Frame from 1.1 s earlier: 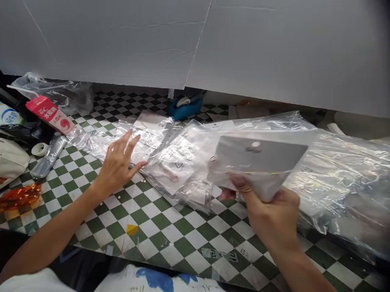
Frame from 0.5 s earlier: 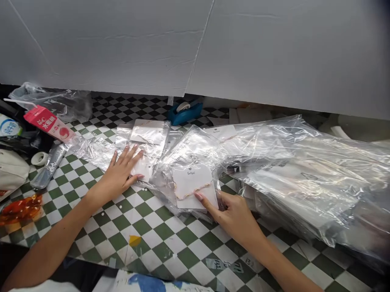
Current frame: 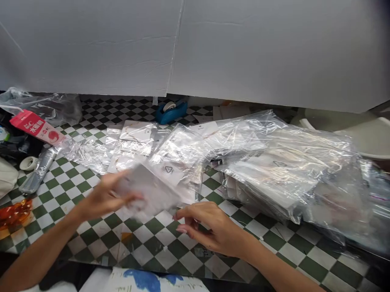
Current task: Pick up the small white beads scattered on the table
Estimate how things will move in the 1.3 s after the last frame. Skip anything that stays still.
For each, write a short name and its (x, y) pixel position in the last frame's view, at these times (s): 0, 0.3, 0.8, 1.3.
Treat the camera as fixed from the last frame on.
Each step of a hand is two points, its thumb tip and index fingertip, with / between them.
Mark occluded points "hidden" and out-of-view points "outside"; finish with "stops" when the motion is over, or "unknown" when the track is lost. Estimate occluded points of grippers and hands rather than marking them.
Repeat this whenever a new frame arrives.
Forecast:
small bagged bracelet card: (147, 191) (95, 150) (88, 157) (88, 157)
clear bag of jewelry cards with recycling mark: (175, 157) (175, 157) (175, 157) (364, 74)
left hand: (141, 193)/(146, 179) (94, 144)/(89, 142) (132, 172)/(133, 158) (125, 161)/(125, 148)
right hand: (178, 223)/(176, 223) (202, 183)/(192, 179) (183, 174)/(161, 164) (316, 111)/(320, 102)

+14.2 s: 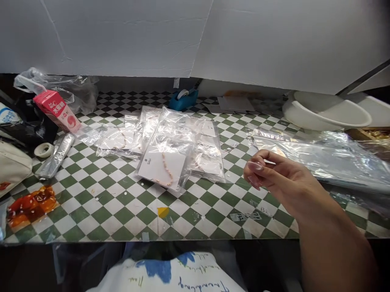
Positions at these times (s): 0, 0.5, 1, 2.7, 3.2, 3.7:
clear bag of bracelet cards: (167, 150) (167, 150) (180, 143) (112, 116) (113, 122) (151, 163)
clear bag of bracelet cards: (149, 126) (149, 126) (149, 126) hidden (219, 92) (189, 168)
right hand: (250, 163)/(262, 172) (200, 132)/(200, 133) (189, 126)/(191, 131) unknown

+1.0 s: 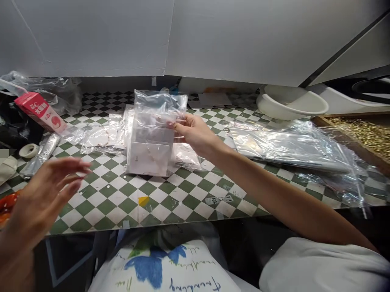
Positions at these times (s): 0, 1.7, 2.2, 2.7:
clear bag of bracelet cards: (152, 135) (90, 114) (92, 120) (129, 156)
clear bag of bracelet cards: (128, 128) hidden (188, 89) (167, 159)

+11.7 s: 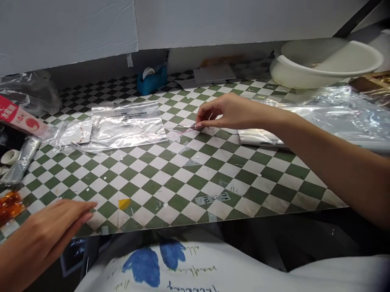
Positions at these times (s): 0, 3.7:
right hand: (195, 123)/(198, 129) (208, 131)/(200, 118)

